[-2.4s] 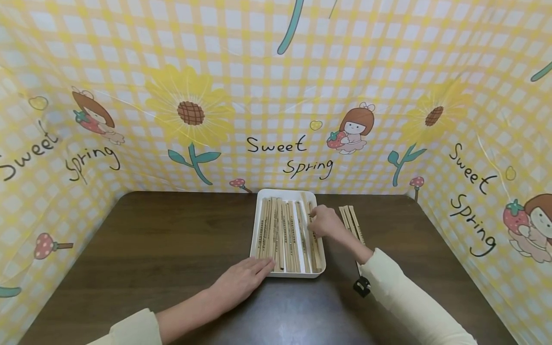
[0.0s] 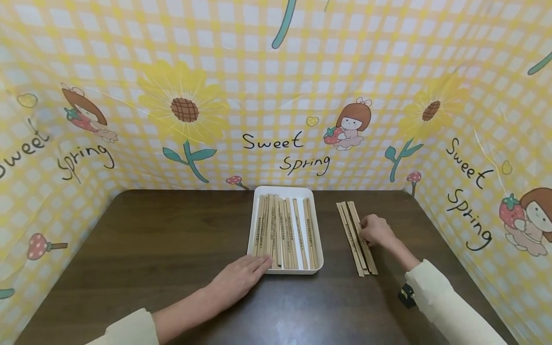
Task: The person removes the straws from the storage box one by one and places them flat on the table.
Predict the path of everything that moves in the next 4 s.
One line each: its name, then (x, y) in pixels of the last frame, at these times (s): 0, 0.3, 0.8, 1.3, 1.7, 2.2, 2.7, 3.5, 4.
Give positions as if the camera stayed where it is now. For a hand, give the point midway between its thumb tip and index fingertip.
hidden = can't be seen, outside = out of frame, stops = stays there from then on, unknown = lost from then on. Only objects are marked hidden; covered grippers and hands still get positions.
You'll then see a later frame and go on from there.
paper-wrapped straw: (300, 233) (300, 233) (300, 233) (300, 233) (300, 233) (299, 231) (299, 231) (299, 226) (317, 220)
right hand: (352, 228) (353, 228) (346, 223) (309, 218) (297, 218) (292, 229) (292, 230) (291, 219) (307, 210)

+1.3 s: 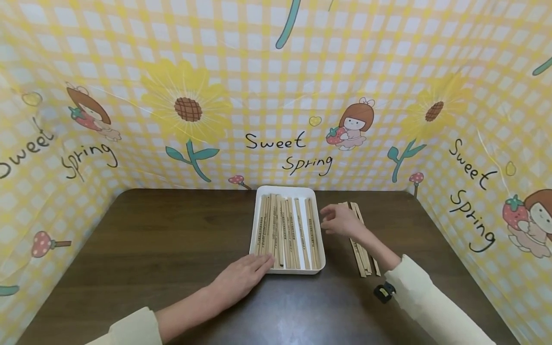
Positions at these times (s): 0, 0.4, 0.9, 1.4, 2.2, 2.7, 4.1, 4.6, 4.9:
paper-wrapped straw: (302, 233) (302, 233) (301, 231) (301, 231) (301, 226) (320, 220) (364, 230) (368, 236) (369, 236)
right hand: (312, 218) (299, 218) (294, 229) (295, 230) (293, 219) (310, 210) (355, 222) (360, 227) (360, 228)

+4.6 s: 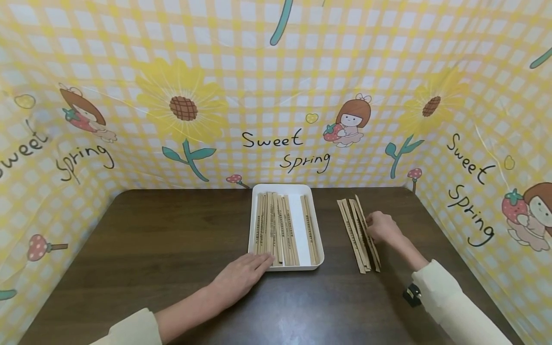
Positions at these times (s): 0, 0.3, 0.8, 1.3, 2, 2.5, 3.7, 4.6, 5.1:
right hand: (359, 224) (359, 226) (359, 227) (357, 226) (334, 217) (310, 213) (298, 223) (292, 228) (293, 226)

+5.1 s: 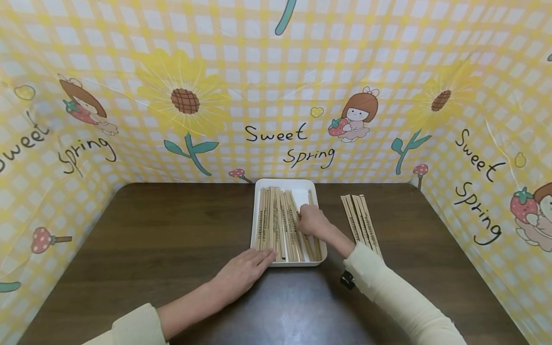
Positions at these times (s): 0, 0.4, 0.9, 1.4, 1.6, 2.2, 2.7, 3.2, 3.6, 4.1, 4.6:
paper-wrapped straw: (302, 225) (304, 221) (319, 217) (331, 221) (337, 222) (359, 226) (370, 228) (378, 231) stops
right hand: (296, 222) (297, 218) (308, 209) (320, 213) (326, 214) (346, 220) (359, 222) (365, 224) stops

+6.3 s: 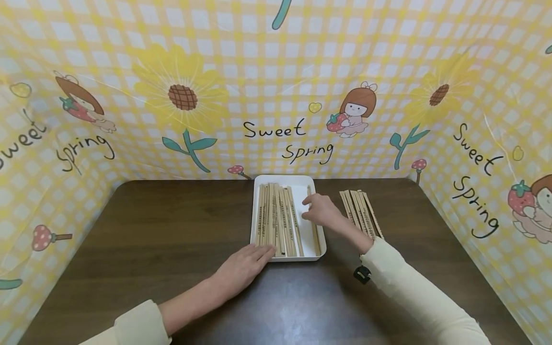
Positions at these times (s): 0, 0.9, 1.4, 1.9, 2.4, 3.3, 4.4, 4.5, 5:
paper-wrapped straw: (314, 220) (309, 222) (307, 221) (305, 222) (312, 209) (372, 221) (384, 227) stops
right hand: (295, 208) (292, 210) (295, 214) (295, 215) (303, 207) (351, 204) (372, 218) stops

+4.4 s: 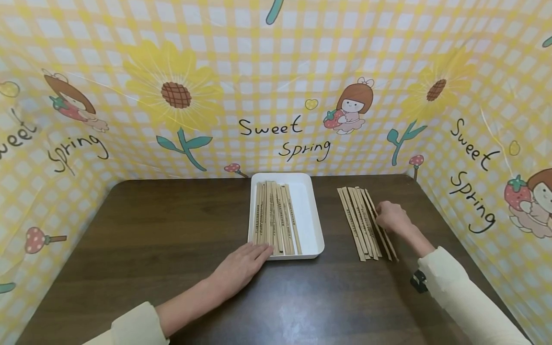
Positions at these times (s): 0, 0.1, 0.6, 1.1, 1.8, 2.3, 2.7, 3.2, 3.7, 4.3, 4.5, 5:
paper-wrapped straw: (294, 219) (294, 219) (294, 219) (294, 219) (294, 219) (294, 219) (294, 220) (295, 219) (295, 219) (297, 214) (305, 208) (323, 206)
right hand: (369, 215) (370, 218) (370, 216) (361, 214) (311, 205) (287, 211) (284, 214) (286, 215) (285, 218) (288, 209) (293, 203) (310, 199)

